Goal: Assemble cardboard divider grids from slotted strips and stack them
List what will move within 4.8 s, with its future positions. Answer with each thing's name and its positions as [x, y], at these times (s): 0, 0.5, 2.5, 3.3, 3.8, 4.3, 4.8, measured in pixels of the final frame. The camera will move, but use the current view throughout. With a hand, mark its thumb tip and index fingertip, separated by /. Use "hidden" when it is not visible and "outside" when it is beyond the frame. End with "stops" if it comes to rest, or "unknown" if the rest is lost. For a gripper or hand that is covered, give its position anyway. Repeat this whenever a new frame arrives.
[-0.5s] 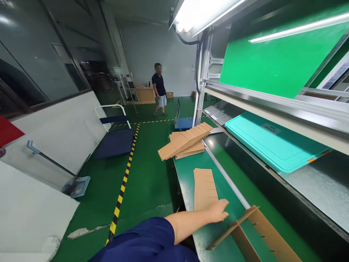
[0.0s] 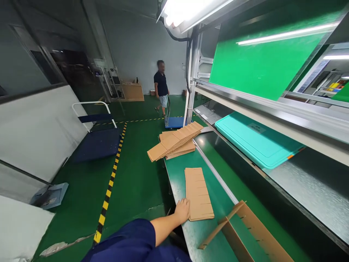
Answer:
cardboard divider grid: [240, 237] outside outside stops
long slotted cardboard strip: [198, 193] [198, 198] outside outside outside outside outside
left hand: [189, 215]/[190, 201] [192, 232]/[196, 214] [204, 259]/[208, 238] [204, 258]/[208, 245] [202, 254]/[202, 246] [201, 251]/[200, 244] [202, 243]/[208, 222]

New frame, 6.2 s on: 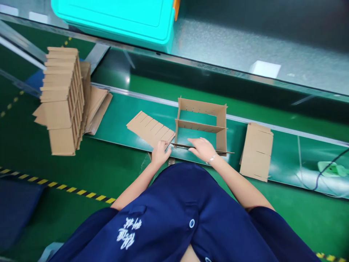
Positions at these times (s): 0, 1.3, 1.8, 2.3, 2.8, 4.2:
left hand: [170, 147]/[170, 142] [221, 152]/[226, 146] [220, 152]/[225, 147] [220, 152]/[224, 148] [218, 153]/[222, 148] [175, 147]/[179, 136]
right hand: [190, 148]/[189, 140] [224, 156]/[223, 156] [220, 155]/[220, 156] stops

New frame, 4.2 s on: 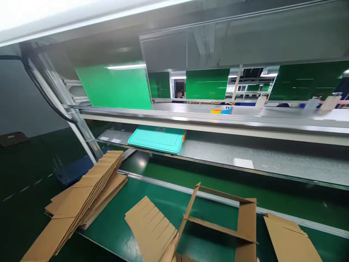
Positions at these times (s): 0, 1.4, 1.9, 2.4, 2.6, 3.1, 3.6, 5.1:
short slotted cardboard strip: [292, 244] [292, 244] [305, 249] [243, 228] [235, 221] [236, 226] [236, 225] [242, 234]
left hand: [175, 257]/[182, 234] [191, 208]/[191, 200] unknown

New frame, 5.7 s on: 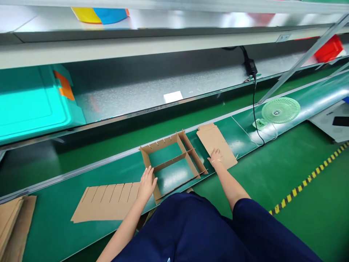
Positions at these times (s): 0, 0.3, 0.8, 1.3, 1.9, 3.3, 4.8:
short slotted cardboard strip: [217, 146] [218, 140] [175, 156] [168, 159] [177, 154] [179, 154] [176, 154]
short slotted cardboard strip: hidden [219, 139] [184, 150] [205, 142] [220, 148] stops
left hand: [155, 177]/[154, 169] [156, 174]/[155, 164] [164, 157]/[169, 155] [153, 158]/[157, 159] [165, 153]/[169, 153] [173, 149]/[170, 142] [185, 181]/[187, 180]
right hand: [209, 155]/[216, 148] [224, 150]/[225, 146] [187, 160]/[192, 158] [212, 147]/[211, 147] [189, 157]/[190, 147] [181, 155]/[181, 145] [182, 166]/[181, 152]

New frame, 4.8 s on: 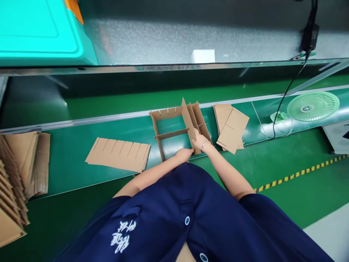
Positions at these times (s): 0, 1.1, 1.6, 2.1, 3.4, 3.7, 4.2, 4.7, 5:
short slotted cardboard strip: [189, 127] [181, 120] stops
short slotted cardboard strip: [233, 130] [233, 130] [237, 135] [244, 136] [183, 129] stops
left hand: [192, 153]/[194, 153] [173, 148]/[174, 146] unknown
right hand: [193, 139]/[195, 126] [207, 122]/[212, 115] [231, 138]/[240, 137] [251, 140]/[250, 138] [181, 127]/[184, 124] [183, 126]/[184, 125] [182, 127]/[184, 124] stops

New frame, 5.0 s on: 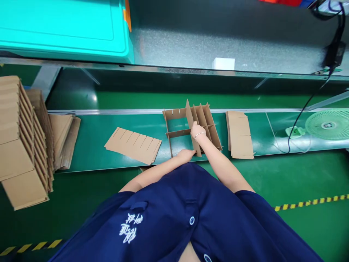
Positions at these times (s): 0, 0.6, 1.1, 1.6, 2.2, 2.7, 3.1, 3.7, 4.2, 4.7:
short slotted cardboard strip: [193, 128] [194, 129] [195, 134] [194, 136] [192, 134] [192, 136] [194, 138] [195, 135] hidden hidden
short slotted cardboard strip: [240, 135] [240, 135] [240, 135] [240, 135] [240, 135] [240, 135] [240, 135] [245, 132] [195, 129] [191, 130]
left hand: [193, 156]/[195, 155] [179, 131]/[180, 124] [181, 125]/[182, 118] [182, 115]/[182, 116] [180, 139]/[181, 135] [180, 140]/[182, 135] [179, 140]/[181, 136] [179, 135]/[181, 132] [180, 131]/[181, 126] [182, 132]/[182, 128]
right hand: [194, 129]/[193, 126] [193, 121]/[194, 106] [194, 124]/[194, 109] [192, 127]/[190, 114] [188, 123]/[189, 113] [185, 124]/[189, 114] [189, 121]/[193, 112] [249, 148]/[251, 145] [205, 138]/[206, 133] [199, 137]/[200, 135]

